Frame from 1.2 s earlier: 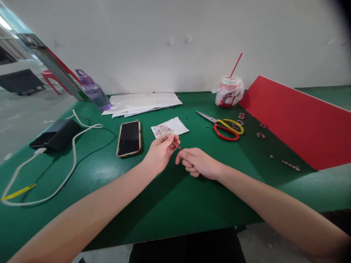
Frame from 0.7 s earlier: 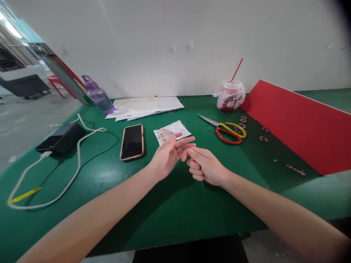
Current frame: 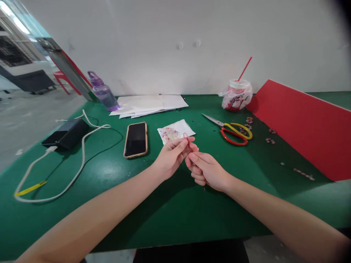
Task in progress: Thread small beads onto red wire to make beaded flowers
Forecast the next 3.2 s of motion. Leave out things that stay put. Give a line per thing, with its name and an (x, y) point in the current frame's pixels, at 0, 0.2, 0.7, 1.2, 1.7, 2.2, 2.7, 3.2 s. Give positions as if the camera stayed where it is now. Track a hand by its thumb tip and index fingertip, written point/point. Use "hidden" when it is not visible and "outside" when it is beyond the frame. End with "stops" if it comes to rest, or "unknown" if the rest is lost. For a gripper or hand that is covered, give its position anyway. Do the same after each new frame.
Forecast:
thin red wire: (189, 145) (187, 145) (184, 143) (183, 146) (183, 148) (182, 148) (183, 148) (179, 144)
left hand: (188, 141)/(193, 140) (187, 141)/(191, 141) (183, 136)/(186, 138) (178, 132)/(181, 134) (174, 128)/(175, 131) (175, 127)/(176, 128) (176, 127)/(177, 129) (168, 125)/(169, 125)
right hand: (189, 152)/(191, 165) (188, 153)/(189, 165) (188, 152)/(188, 166) (188, 156)/(187, 165) (187, 157)/(185, 164) (187, 155)/(180, 164) (188, 153)/(184, 164) (189, 154)/(184, 161)

